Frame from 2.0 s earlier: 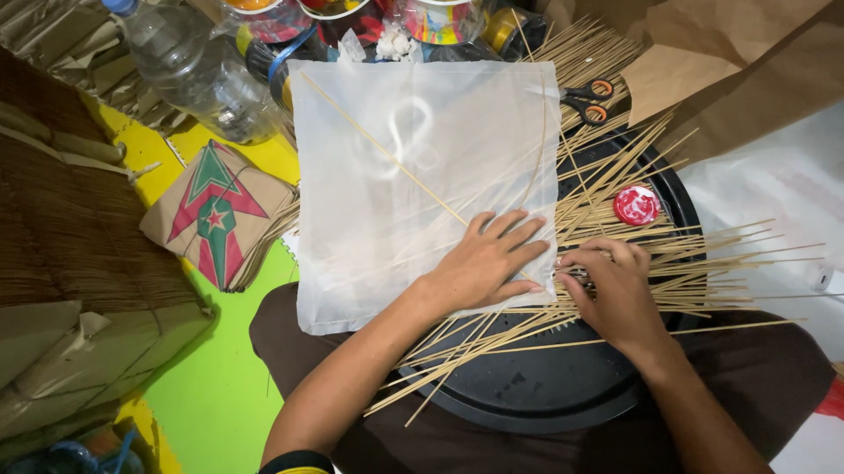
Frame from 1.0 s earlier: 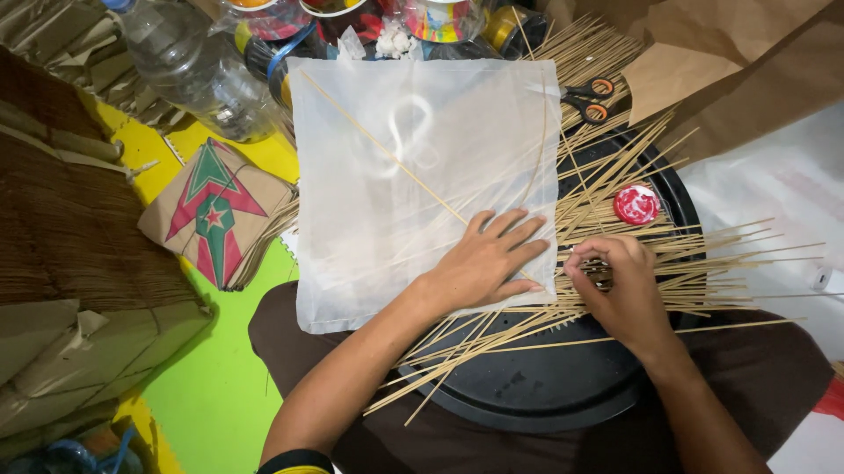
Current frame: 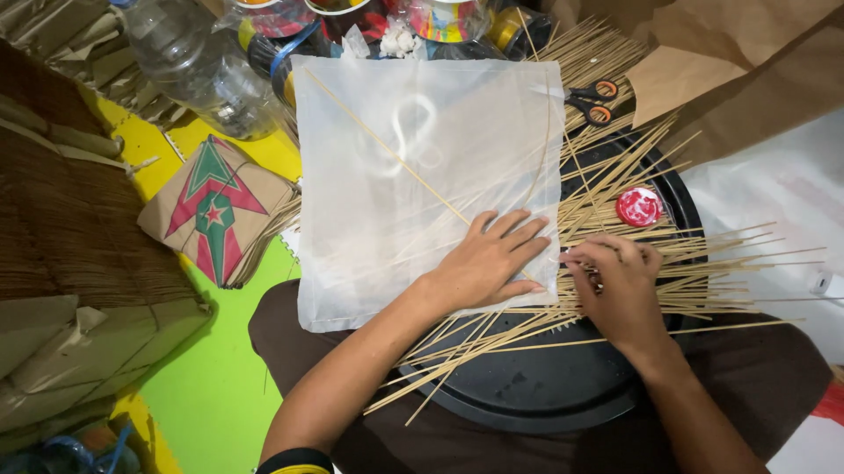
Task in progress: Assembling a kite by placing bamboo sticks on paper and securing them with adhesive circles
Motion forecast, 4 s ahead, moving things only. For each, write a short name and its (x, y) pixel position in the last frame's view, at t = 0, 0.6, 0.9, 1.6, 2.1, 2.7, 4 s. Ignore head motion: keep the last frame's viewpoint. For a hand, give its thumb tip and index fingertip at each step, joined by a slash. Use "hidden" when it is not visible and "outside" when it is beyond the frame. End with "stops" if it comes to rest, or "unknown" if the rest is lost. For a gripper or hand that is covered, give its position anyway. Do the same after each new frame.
right hand: (570, 263)/(569, 254) (553, 266)/(572, 234) (558, 262)/(575, 230) (556, 265)/(572, 235) (560, 268)/(569, 232) (561, 283)/(570, 230) (568, 275)/(570, 233)

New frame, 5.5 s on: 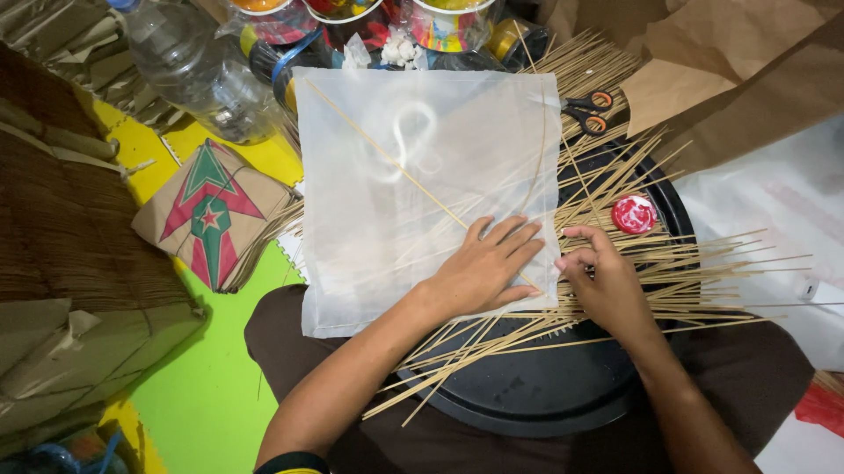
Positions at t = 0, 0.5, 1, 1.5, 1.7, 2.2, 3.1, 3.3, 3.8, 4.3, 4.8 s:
right hand: (565, 267)/(565, 235) (558, 264)/(564, 235) (561, 257)/(564, 235) (567, 256)/(569, 232) (558, 262)/(568, 233) (570, 259)/(577, 230) (673, 176)/(683, 138) (665, 173)/(700, 141) (657, 187)/(663, 170) (579, 278)/(559, 264) (582, 282)/(561, 266)

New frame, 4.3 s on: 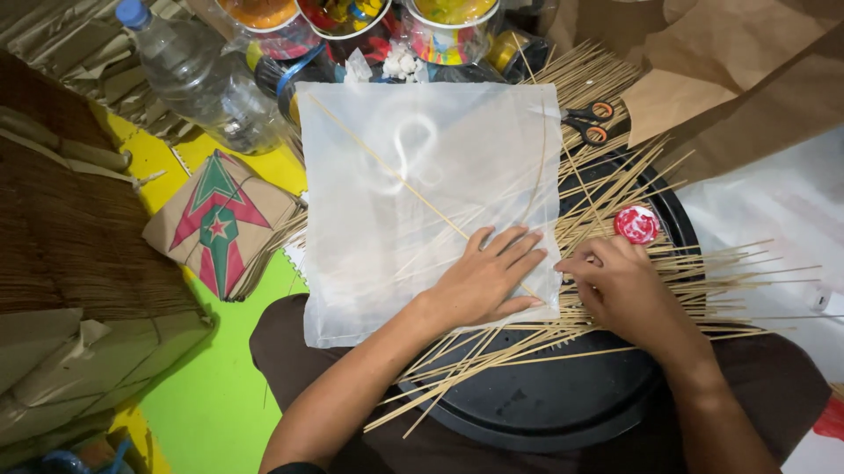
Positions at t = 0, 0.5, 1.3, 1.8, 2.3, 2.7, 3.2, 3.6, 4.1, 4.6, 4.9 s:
right hand: (580, 286)/(559, 272) (583, 290)/(561, 274) (573, 273)/(558, 259) (564, 272)/(567, 242) (569, 280)/(560, 272) (573, 282)/(563, 275) (569, 276)/(566, 267) (558, 267)/(567, 269) (567, 266)/(558, 262) (584, 267)/(569, 262) (582, 272)/(566, 266)

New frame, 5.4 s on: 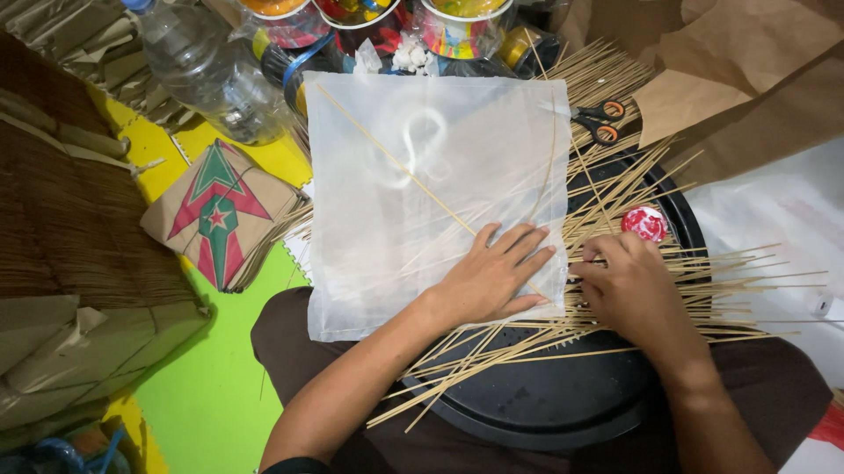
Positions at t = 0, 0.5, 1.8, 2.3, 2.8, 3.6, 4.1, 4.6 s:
right hand: (588, 281)/(576, 277) (574, 270)/(566, 266) (587, 262)/(575, 258) (567, 266)/(568, 243) (572, 268)/(572, 235) (569, 275)/(571, 238) stops

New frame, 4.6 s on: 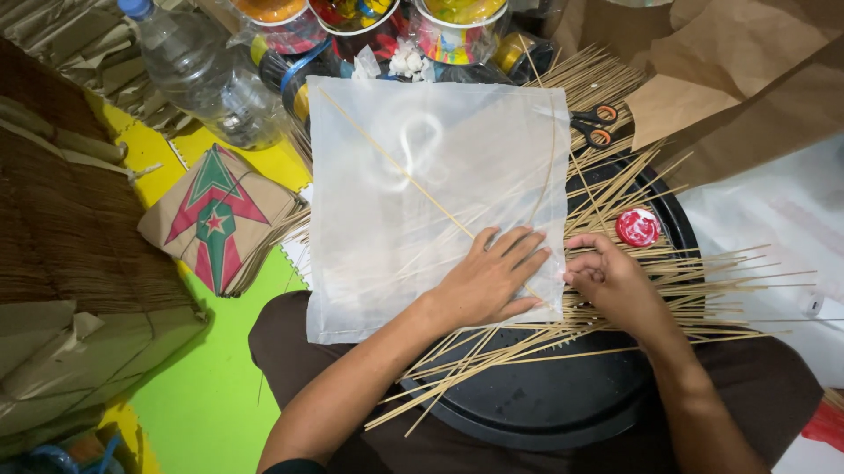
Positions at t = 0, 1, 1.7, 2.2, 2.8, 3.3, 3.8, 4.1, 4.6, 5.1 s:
right hand: (571, 283)/(567, 244) (642, 234)/(626, 238) (627, 241)/(654, 217) (681, 216)/(665, 219) (635, 234)/(606, 251) (570, 251)/(566, 250) (602, 245)/(615, 232) (682, 227)/(684, 227) (681, 226)/(671, 223) (678, 216)/(677, 221)

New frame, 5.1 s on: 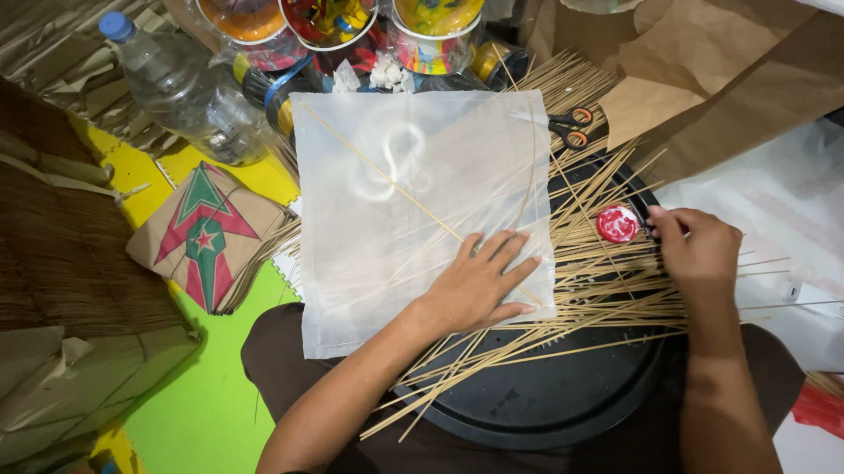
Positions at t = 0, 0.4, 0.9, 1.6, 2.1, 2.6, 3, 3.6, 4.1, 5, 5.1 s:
right hand: (657, 211)/(657, 217) (634, 216)/(640, 212) (627, 215)/(632, 209) (630, 221)/(637, 204) (638, 211)/(648, 193) (544, 247)/(577, 196) (560, 245)/(592, 193) (546, 264)/(579, 203) (553, 265)/(590, 203) (624, 215)/(630, 198) (626, 215)/(633, 198)

